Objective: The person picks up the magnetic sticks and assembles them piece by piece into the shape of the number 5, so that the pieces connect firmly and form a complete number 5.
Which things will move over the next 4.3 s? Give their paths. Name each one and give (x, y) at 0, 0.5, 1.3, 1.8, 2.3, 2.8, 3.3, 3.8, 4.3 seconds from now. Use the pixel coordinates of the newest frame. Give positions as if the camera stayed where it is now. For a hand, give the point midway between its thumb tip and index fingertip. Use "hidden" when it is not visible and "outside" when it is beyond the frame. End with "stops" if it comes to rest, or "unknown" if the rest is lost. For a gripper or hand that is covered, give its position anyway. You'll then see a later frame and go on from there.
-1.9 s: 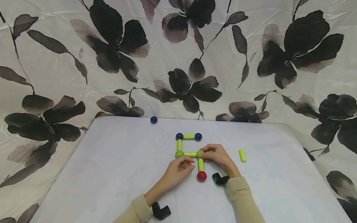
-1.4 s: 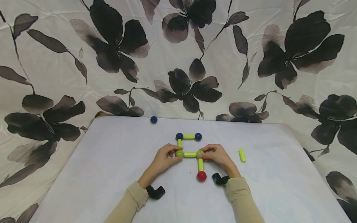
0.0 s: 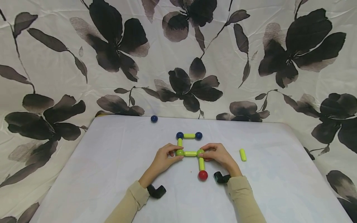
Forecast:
lime green magnetic stick: (243, 155) (243, 155) (244, 155) (242, 154) (236, 145) (222, 139) (202, 149) (193, 168) (193, 174)
right hand: (195, 152) (213, 141) (238, 153) (237, 151) (229, 141) (216, 138) (194, 148) (186, 168) (186, 174)

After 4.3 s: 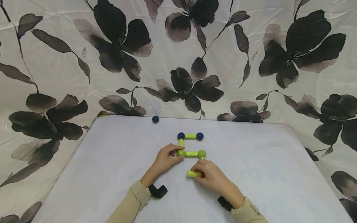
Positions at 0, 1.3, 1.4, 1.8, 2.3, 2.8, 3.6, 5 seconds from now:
left hand: (180, 152) (179, 152) (179, 152) (179, 152) (179, 151) (181, 158) (188, 175) (158, 124)
right hand: (188, 173) (196, 170) (197, 172) (197, 175) stops

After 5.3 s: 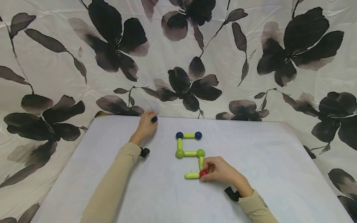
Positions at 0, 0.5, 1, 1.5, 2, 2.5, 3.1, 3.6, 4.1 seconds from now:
dark blue magnetic ball: (154, 120) (154, 121) (153, 124) (156, 121) (161, 147) (174, 167) (178, 174) stops
left hand: (153, 118) (152, 120) (151, 123) (155, 120) (159, 146) (173, 166) (177, 173) stops

